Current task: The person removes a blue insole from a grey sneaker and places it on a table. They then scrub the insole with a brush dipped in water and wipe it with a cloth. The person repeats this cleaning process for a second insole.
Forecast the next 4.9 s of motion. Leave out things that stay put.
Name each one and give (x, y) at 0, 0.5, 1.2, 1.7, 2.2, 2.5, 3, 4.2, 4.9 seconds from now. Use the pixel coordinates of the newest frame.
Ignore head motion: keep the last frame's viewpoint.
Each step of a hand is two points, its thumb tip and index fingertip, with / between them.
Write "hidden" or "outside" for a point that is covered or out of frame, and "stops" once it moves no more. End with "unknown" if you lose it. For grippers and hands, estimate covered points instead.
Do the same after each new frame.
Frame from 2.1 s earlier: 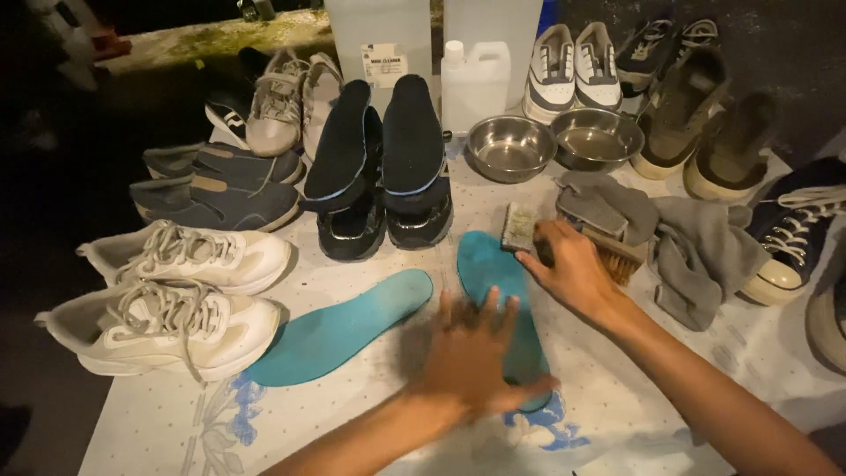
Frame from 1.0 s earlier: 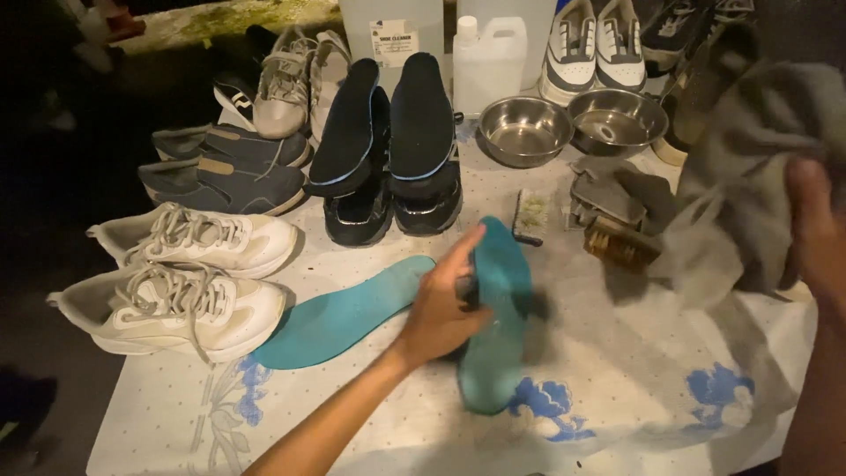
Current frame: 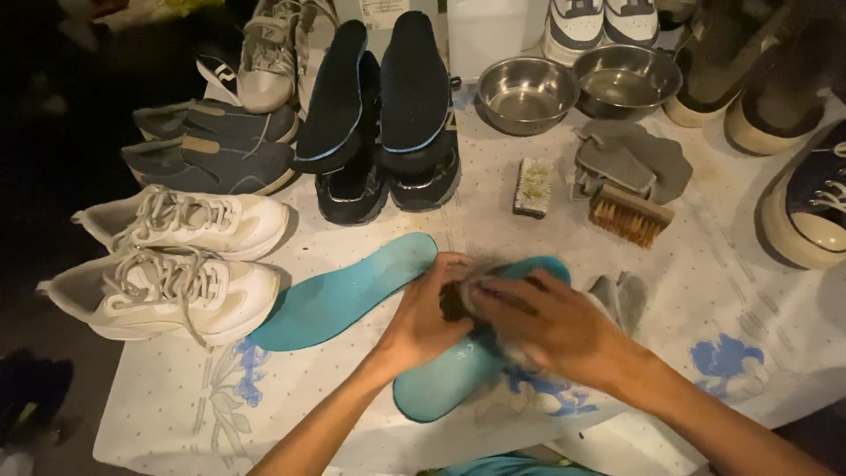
teal insole: (476, 346) (474, 304) (477, 299) (475, 300) (478, 300) (480, 295) (477, 301) (480, 299) (470, 302)
large grey cloth: (529, 317) (503, 277) (542, 250) (536, 279) (552, 259) (554, 238) (537, 281) (549, 255) (543, 269)
left hand: (473, 320)/(471, 266) (479, 304)/(458, 284) (476, 321)/(470, 297) (477, 320)/(473, 297) (475, 318)/(472, 294) (476, 319)/(471, 295) (475, 319)/(471, 305) (477, 320)/(470, 295) (477, 322)/(451, 258)
right hand: (536, 338)/(479, 298) (480, 293)/(458, 277) (518, 232)/(540, 242) (507, 250)/(490, 252) (501, 236)/(498, 237) (513, 206)/(495, 206) (503, 242)/(479, 250) (526, 242)/(508, 226) (508, 241)/(507, 252)

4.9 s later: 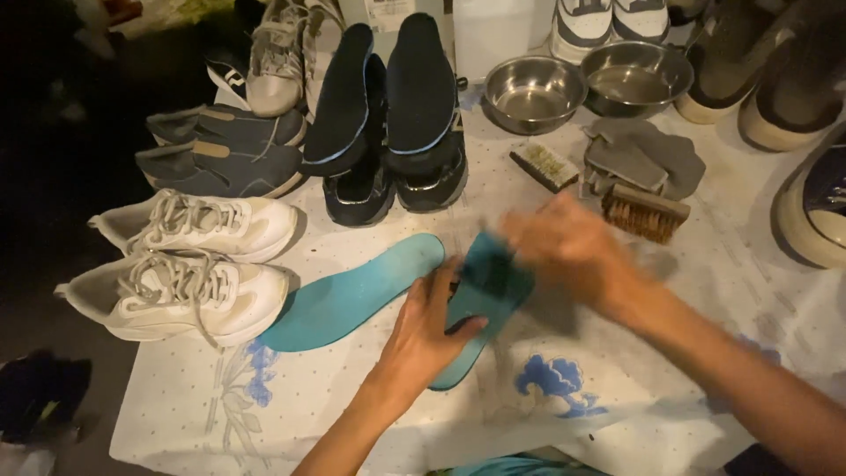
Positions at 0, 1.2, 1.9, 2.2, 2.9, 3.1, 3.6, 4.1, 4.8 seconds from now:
teal insole: (476, 304) (482, 292) (538, 331) (540, 330) (536, 326) (537, 326) (540, 320) (511, 278) (507, 293)
large grey cloth: (549, 271) (798, 278) (807, 266) stops
white-bristled brush: (545, 165) (545, 165) (545, 165) (544, 161) (547, 145) (582, 128) (590, 132) (579, 148) (566, 180)
left hand: (484, 324)/(457, 259) (448, 275)/(480, 245) (553, 295)/(565, 283) (525, 345)/(513, 236) (523, 328)/(496, 228) (524, 329)/(495, 233) (522, 313)/(508, 204) (477, 252)/(468, 188) (480, 268)/(496, 232)
right hand: (514, 243)/(513, 253) (745, 227)/(741, 213) (540, 197)/(560, 138) (544, 185)/(564, 124) (567, 142)/(584, 110) (624, 95)/(626, 108) (627, 102)/(618, 110) (607, 111)/(592, 121) (593, 156)/(597, 145)

